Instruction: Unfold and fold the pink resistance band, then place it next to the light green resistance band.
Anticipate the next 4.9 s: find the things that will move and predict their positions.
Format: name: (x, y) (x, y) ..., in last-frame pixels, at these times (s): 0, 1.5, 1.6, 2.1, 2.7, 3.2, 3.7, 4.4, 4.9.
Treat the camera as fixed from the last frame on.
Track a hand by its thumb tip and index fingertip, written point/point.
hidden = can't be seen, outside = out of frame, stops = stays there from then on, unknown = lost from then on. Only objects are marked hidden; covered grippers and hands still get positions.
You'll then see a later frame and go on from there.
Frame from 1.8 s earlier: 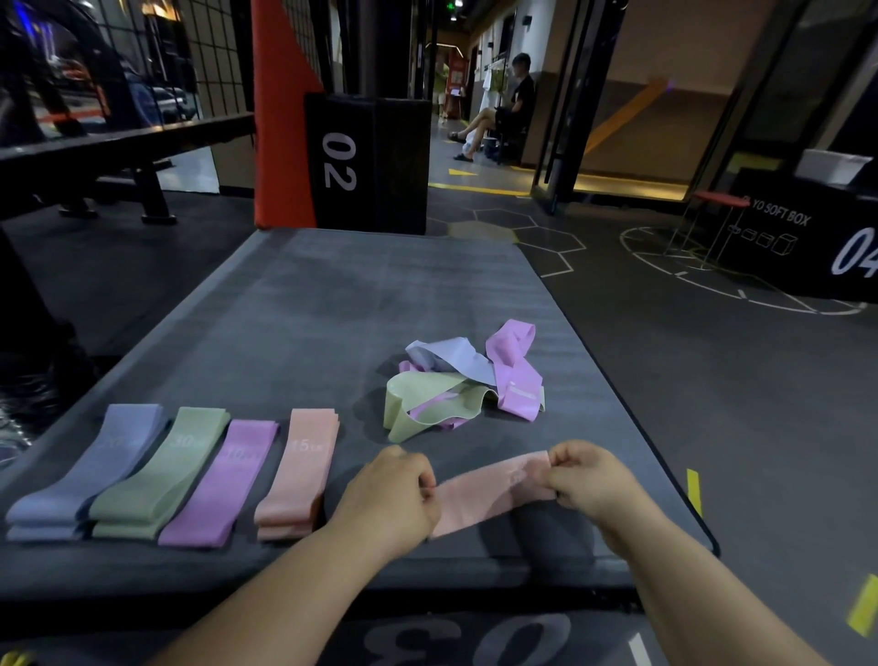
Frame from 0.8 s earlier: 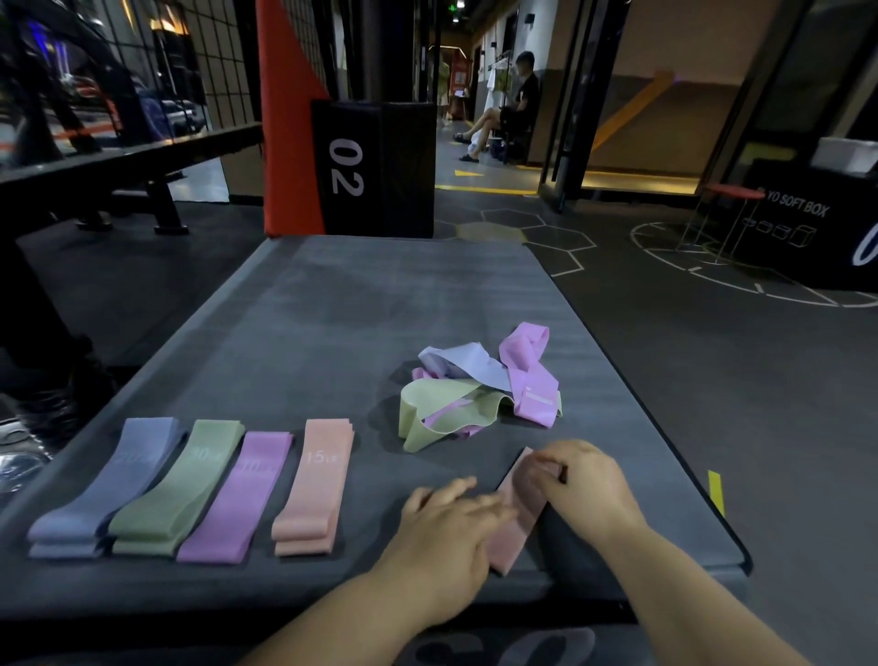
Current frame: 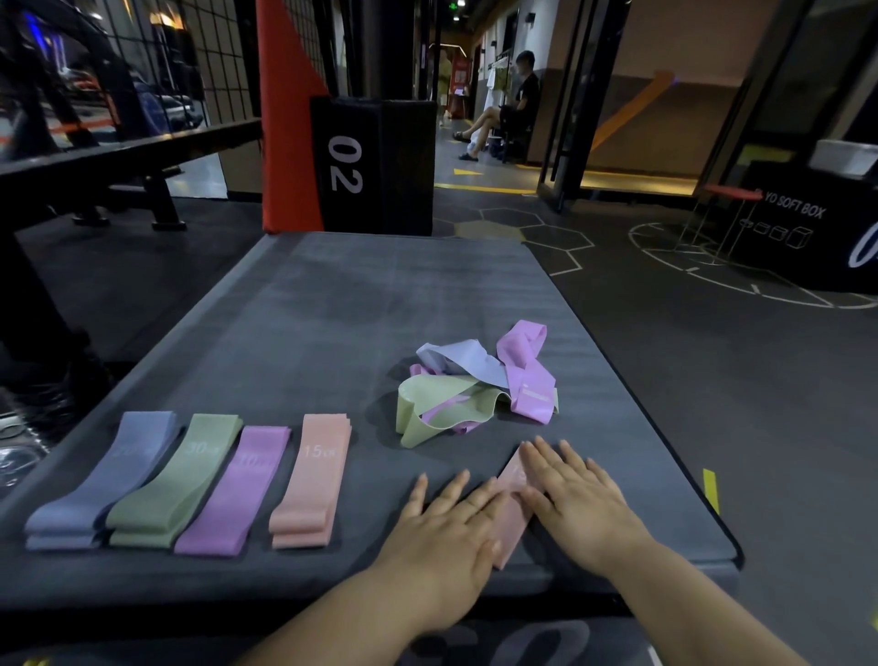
pink resistance band: (513, 505) (514, 493) (515, 491) (469, 498) (292, 459) (294, 475) (292, 474) (295, 483) (308, 486)
left hand: (495, 529)/(505, 479) (484, 515)/(480, 485) (484, 514)/(477, 498) (434, 523)/(428, 514) (281, 489)/(267, 490) (279, 492)/(273, 481) (276, 488)/(271, 480) (285, 512)/(316, 448) (300, 543)/(309, 539)
right hand: (525, 481)/(523, 435) (554, 452)/(554, 450) (556, 455)/(554, 448) (510, 452)/(506, 448) (347, 400)/(340, 386) (345, 423)/(336, 419) (330, 426)/(330, 400) (314, 446)/(310, 408) (313, 448)/(310, 413)

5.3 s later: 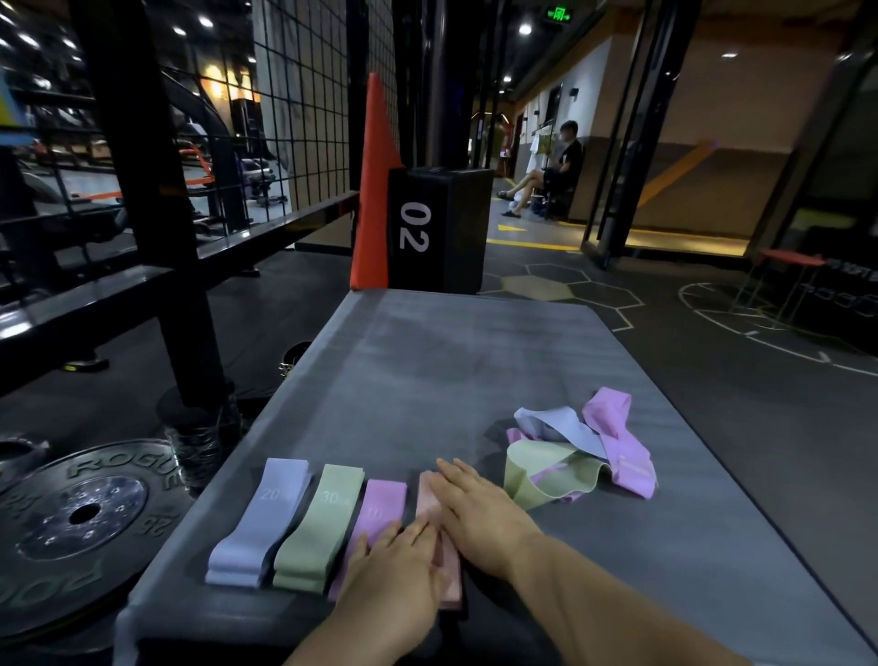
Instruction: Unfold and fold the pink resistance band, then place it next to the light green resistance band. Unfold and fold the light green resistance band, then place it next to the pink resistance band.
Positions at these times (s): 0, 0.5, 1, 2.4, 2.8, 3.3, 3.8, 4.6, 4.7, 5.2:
light green resistance band: (549, 468) (551, 471) (622, 533) (683, 575) (678, 560) (686, 605) (676, 601) (697, 606) (697, 602) (689, 604)
left hand: (444, 557)/(437, 501) (499, 542)/(489, 543) (584, 578)/(609, 538) (537, 544)/(547, 507) (541, 540)/(550, 499) (582, 595)/(587, 531) (583, 604)/(581, 539) (563, 584)/(564, 566) (567, 599)/(570, 582) (563, 563)/(557, 558)
right hand: (437, 496)/(426, 462) (541, 503)/(532, 475) (635, 606)/(616, 572) (816, 546)/(795, 538) (821, 555)/(778, 522) (785, 650)/(751, 576) (742, 576)/(737, 557) (795, 573)/(781, 561) (796, 577)/(783, 563) (782, 577)/(781, 552)

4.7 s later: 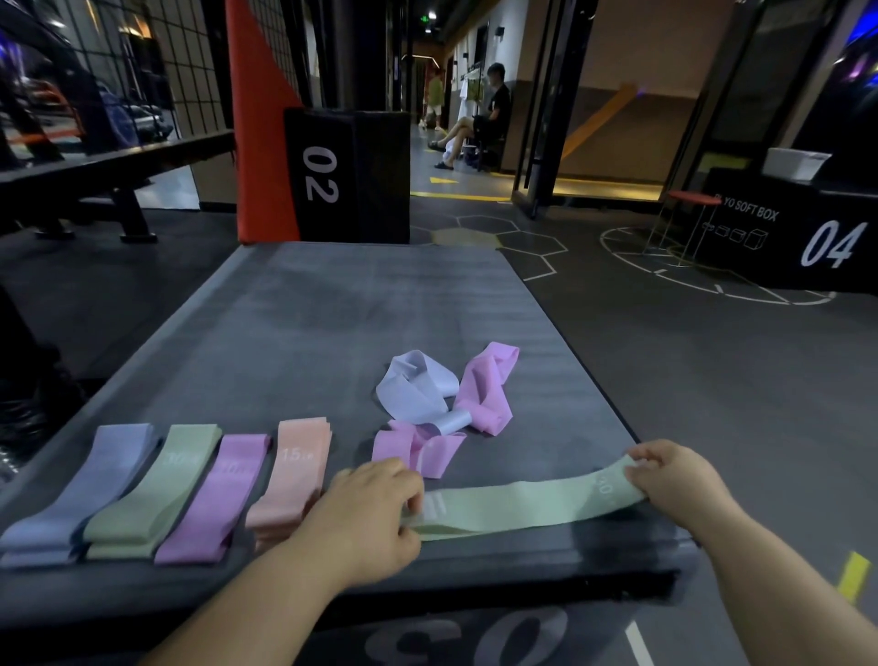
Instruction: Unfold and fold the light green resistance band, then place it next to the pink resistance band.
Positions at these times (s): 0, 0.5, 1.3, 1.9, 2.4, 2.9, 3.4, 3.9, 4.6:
light green resistance band: (523, 504) (514, 506) (463, 476) (463, 476) (463, 476) (463, 476) (503, 486) (510, 488) (499, 479)
purple resistance band: (418, 448) (418, 448) (407, 434) (420, 403) (420, 404) (429, 409) stops
purple resistance band: (487, 389) (487, 389) (483, 375) (493, 361) (494, 359) (493, 372) stops
light blue resistance band: (418, 389) (418, 389) (418, 389) (420, 357) (424, 353) (430, 367) stops
left hand: (413, 522)/(417, 505) (414, 488)/(407, 485) (431, 484)/(416, 433) (429, 479)/(425, 429) (436, 484)/(410, 444) (412, 488)/(404, 469) (409, 499)/(405, 473) (395, 485)/(404, 478) (405, 477)/(396, 470)
right hand: (632, 471)/(626, 461) (621, 473)/(626, 451) (421, 445)/(414, 412) (449, 391)/(443, 377) (433, 393)/(431, 364) (526, 431)/(531, 396) (609, 478)/(619, 473) (626, 474)/(626, 481) (610, 463)/(609, 460)

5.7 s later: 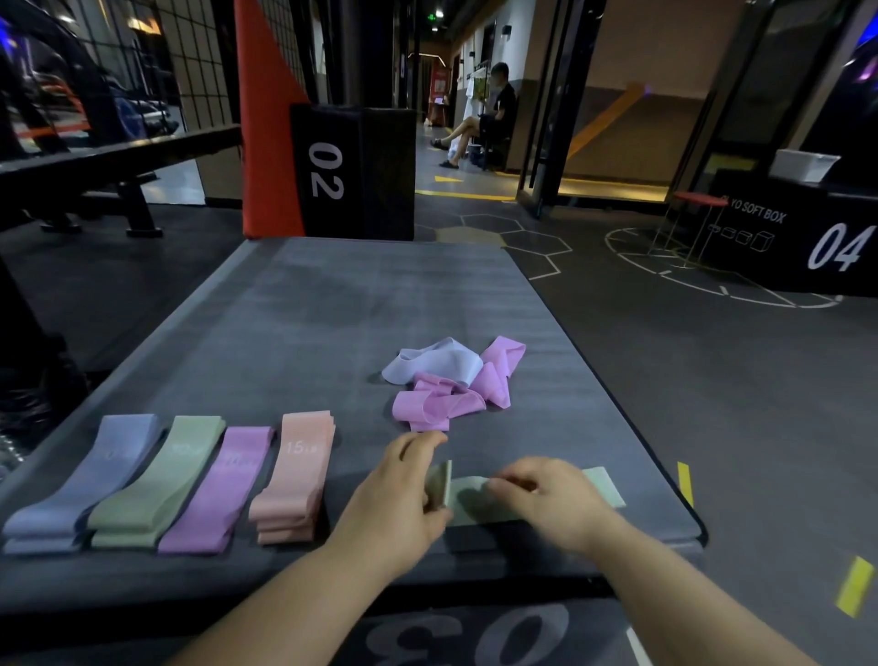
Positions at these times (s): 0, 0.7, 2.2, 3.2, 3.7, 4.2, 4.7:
light green resistance band: (480, 500) (475, 493) (458, 503) (461, 504) (462, 488) (487, 464) (494, 483)
left hand: (451, 504)/(447, 425) (460, 514)/(458, 454) (427, 529)/(414, 482) (421, 501)/(407, 472) (428, 493)/(414, 485) (450, 498)/(452, 475) (481, 527)/(461, 508)
right hand: (484, 483)/(488, 499) (478, 467)/(487, 486) (502, 479)/(516, 485) (506, 481)/(511, 467) (518, 463)/(509, 461) (523, 457)/(524, 452) (535, 468)/(520, 433)

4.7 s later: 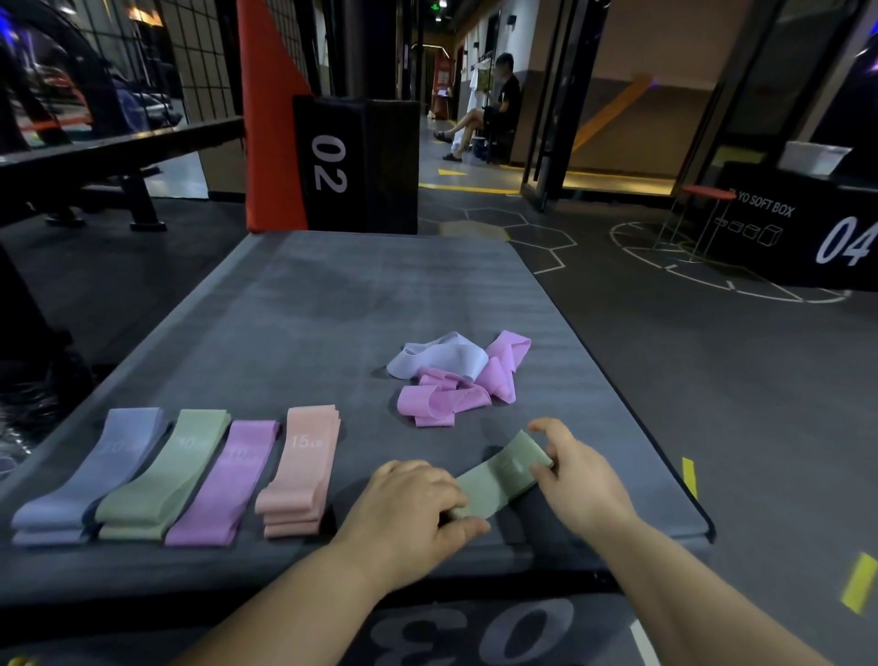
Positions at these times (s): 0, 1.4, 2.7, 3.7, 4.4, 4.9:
light green resistance band: (499, 478) (486, 490) (490, 485) (488, 475) (311, 429) (164, 436)
left hand: (487, 522)/(466, 503) (465, 512)/(479, 459) (465, 502)/(461, 475) (460, 502)/(445, 492) (283, 465)/(262, 478) (109, 467)/(84, 491)
right hand: (541, 463)/(526, 428) (505, 479)/(503, 430) (540, 462)/(526, 418) (530, 447)/(529, 435) (355, 380)/(358, 371) (222, 380)/(218, 370)

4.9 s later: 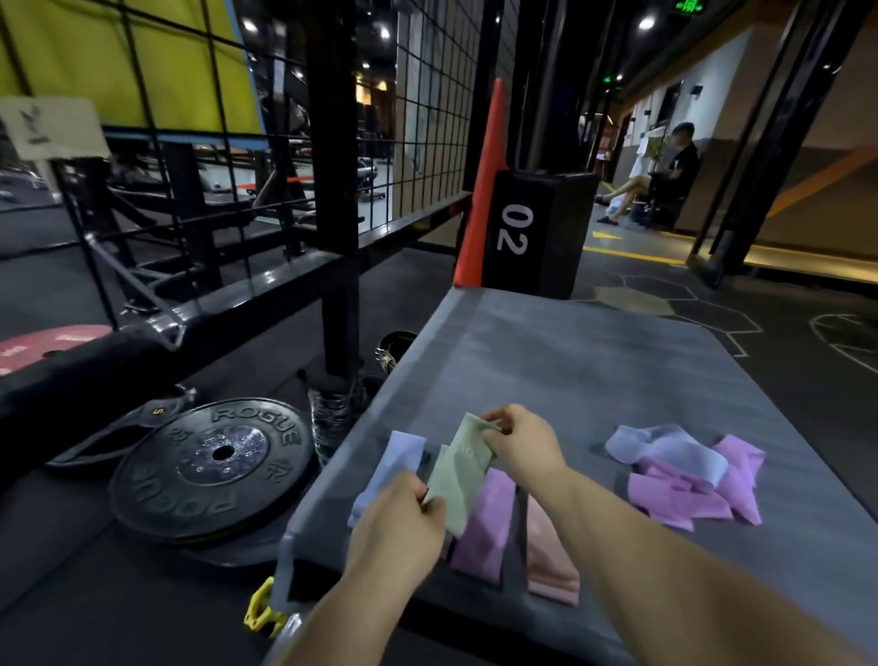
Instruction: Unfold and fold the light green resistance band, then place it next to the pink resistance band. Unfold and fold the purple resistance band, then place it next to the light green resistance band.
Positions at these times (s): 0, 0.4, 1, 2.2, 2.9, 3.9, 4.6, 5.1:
light green resistance band: (461, 472) (444, 481) (439, 492) (438, 504) (450, 487) stops
purple resistance band: (672, 497) (672, 497) (672, 497) (672, 497) (672, 497) (692, 539) (784, 640) (764, 644)
left hand: (435, 490)/(422, 505) (419, 494)/(407, 473) (422, 499)/(402, 485) (417, 513)/(419, 469) (443, 471)/(435, 438) (717, 584)/(717, 541) (734, 595)/(733, 578) (681, 586)/(691, 558)
right hand: (490, 431)/(484, 420) (468, 447)/(457, 434) (466, 449)/(455, 435) (436, 480)/(435, 442) (477, 444)/(473, 411) (760, 611)/(765, 614) outside outside

